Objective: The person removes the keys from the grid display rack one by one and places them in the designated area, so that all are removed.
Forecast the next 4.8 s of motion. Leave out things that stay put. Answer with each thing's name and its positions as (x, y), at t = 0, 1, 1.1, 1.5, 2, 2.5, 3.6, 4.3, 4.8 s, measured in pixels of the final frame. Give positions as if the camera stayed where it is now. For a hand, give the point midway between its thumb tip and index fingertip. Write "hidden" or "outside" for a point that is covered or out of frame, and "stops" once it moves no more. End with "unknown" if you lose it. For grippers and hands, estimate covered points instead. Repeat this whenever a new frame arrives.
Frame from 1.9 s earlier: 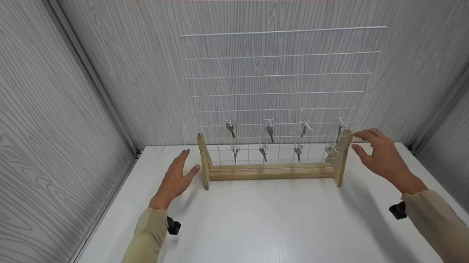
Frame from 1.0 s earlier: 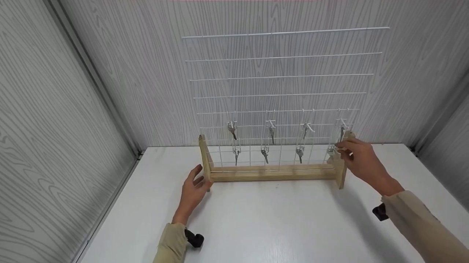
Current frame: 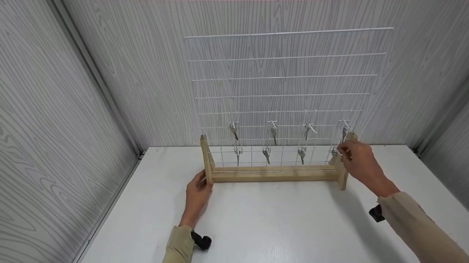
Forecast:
silver key with ring: (333, 155) (338, 160) (338, 160) (341, 162) (341, 164) (337, 168) (297, 178) (268, 185) (255, 191)
right hand: (335, 148) (339, 151) (339, 152) (341, 153) (341, 155) (336, 160) (293, 165) (265, 173) (251, 179)

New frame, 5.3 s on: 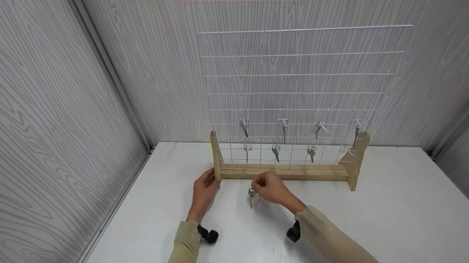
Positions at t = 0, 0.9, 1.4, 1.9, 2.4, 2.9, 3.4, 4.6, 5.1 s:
right hand: (249, 183) (244, 190) (243, 191) (245, 189) (253, 183) (268, 177) (289, 169) (313, 143) (312, 144)

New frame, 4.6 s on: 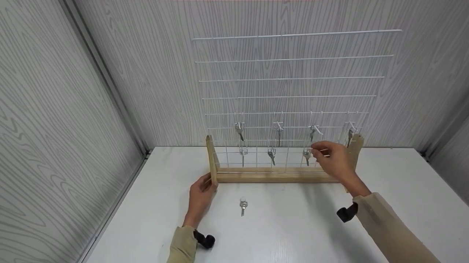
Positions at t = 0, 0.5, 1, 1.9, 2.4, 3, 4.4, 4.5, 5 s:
silver key with ring: (307, 156) (307, 156) (306, 157) (308, 158) (310, 160) (310, 162) (296, 169) (293, 169) (281, 174)
right hand: (308, 146) (307, 147) (307, 148) (308, 148) (308, 149) (310, 152) (295, 159) (291, 159) (280, 162)

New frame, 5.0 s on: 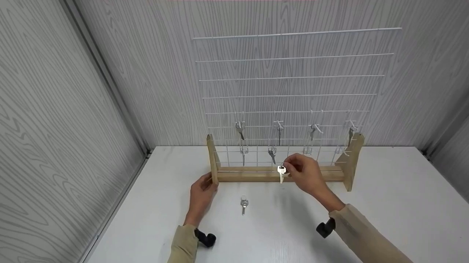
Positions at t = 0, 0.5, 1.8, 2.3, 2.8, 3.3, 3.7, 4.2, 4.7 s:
silver key with ring: (281, 172) (273, 178) (259, 194) (255, 198) (254, 202) (252, 204) stops
right hand: (280, 161) (271, 166) (258, 182) (254, 186) (253, 190) stops

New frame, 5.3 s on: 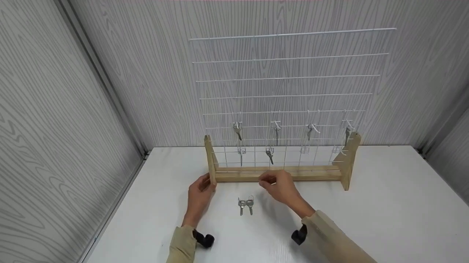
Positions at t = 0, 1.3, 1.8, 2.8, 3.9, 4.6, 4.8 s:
silver key with ring: (269, 156) (269, 156) (269, 155) (269, 156) (269, 160) (269, 163) (269, 165)
right hand: (255, 178) (269, 151) (269, 147) (268, 148) (270, 150) (270, 153) (270, 155)

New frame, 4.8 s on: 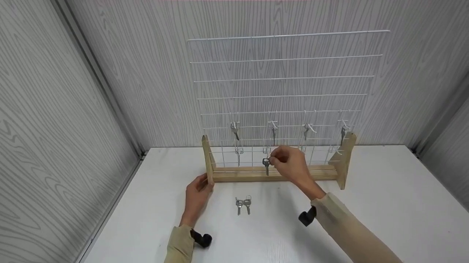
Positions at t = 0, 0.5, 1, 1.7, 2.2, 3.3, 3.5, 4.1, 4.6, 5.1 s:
silver key with ring: (266, 165) (264, 171) (262, 179) (258, 189) (256, 195) (255, 204) stops
right hand: (267, 155) (265, 161) (261, 168) (258, 178) (256, 185) (254, 193) (253, 193) (252, 189) (252, 179) (246, 167)

